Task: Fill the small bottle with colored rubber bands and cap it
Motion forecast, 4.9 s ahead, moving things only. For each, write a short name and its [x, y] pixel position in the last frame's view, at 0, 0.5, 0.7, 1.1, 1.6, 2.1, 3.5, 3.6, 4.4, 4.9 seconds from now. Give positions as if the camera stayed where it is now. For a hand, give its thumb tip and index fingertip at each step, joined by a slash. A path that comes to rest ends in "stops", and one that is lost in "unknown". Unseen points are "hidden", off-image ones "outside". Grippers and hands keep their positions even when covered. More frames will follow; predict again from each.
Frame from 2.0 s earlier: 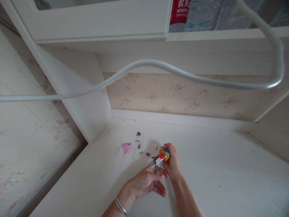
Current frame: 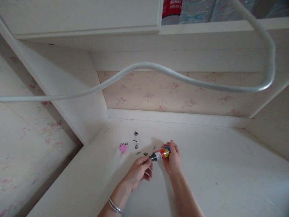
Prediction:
small clear bottle of colored rubber bands: [163, 154] [164, 151] [166, 149] [166, 148] [155, 148] [152, 151] [163, 147] [162, 147] [154, 151] [161, 149]
bunch of black rubber bands: [153, 157] [148, 154] [145, 154] [147, 155] [137, 150] stops
left hand: [153, 159]/[152, 165] [147, 155]/[144, 161] [144, 152]/[143, 154] [145, 154]/[142, 147] [144, 150]/[146, 149] [141, 150]/[148, 149] [146, 153]/[145, 151] [149, 156]/[150, 152] [154, 175]/[156, 159] [156, 169]/[157, 162]
right hand: [173, 141]/[170, 145] [174, 140]/[171, 145] [178, 140]/[174, 145] [171, 141]/[169, 142] [161, 146]/[164, 139] [146, 153]/[155, 142] [162, 145]/[163, 142] [162, 145]/[163, 142] [150, 150]/[148, 150] [161, 145]/[159, 145]

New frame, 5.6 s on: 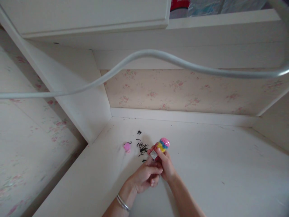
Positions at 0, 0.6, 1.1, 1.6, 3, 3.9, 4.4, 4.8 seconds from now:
small clear bottle of colored rubber bands: [159, 149] [165, 146] [165, 147] [172, 144] [162, 147] [158, 148] [160, 150] [158, 148]
left hand: [163, 171]/[161, 161] [155, 155]/[158, 160] [156, 155]/[155, 161] [151, 151]/[150, 150] [158, 174]/[161, 151] [159, 177]/[161, 151] [158, 173]/[158, 147] [160, 175]/[161, 151]
right hand: [157, 148]/[154, 149] [167, 144]/[163, 143] [168, 144]/[163, 143] [172, 141]/[169, 141] [162, 145]/[158, 145] [158, 147]/[153, 146] stops

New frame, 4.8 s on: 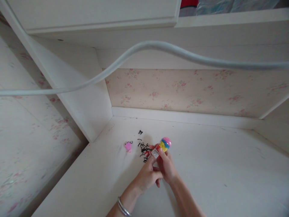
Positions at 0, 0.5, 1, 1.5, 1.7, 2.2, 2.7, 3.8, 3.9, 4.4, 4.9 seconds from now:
small clear bottle of colored rubber bands: [160, 149] [161, 151] [159, 151] [161, 152] [162, 151] [164, 149] [160, 149] [171, 145] [171, 145] [165, 148] [172, 146]
bunch of red rubber bands: hidden hidden hidden hidden hidden [156, 153] [151, 153] [150, 150] [150, 151] [153, 152] [153, 152]
left hand: [162, 177]/[163, 151] [160, 176]/[161, 150] [164, 175]/[163, 153] [161, 173]/[160, 150] [162, 172]/[162, 151] [161, 158]/[162, 155] [157, 155]/[155, 154] [151, 152]/[146, 146] [150, 154]/[145, 145] [150, 153]/[151, 152] [155, 154]/[157, 153]
right hand: [160, 148]/[155, 147] [159, 149]/[154, 148] [156, 151]/[152, 149] [157, 152]/[152, 150] [159, 150]/[154, 151] [162, 147]/[156, 147] [158, 146]/[153, 147] [168, 142]/[165, 141] [167, 143]/[166, 141] [159, 149]/[160, 148] [167, 145]/[165, 144]

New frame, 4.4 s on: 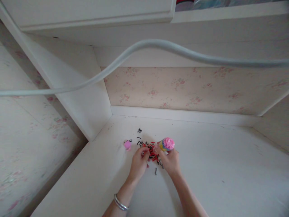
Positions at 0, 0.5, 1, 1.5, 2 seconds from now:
small clear bottle of colored rubber bands: [164, 146] [170, 144] [161, 145] [166, 141] [168, 142]
left hand: [149, 151]/[150, 150] [154, 152]/[156, 151] [152, 150]/[156, 149] [145, 145]/[148, 141] [144, 144]/[152, 144]
right hand: [158, 146]/[159, 145] [166, 143]/[163, 141] [162, 144]/[160, 140] [163, 141]/[165, 139] [162, 143]/[167, 138]

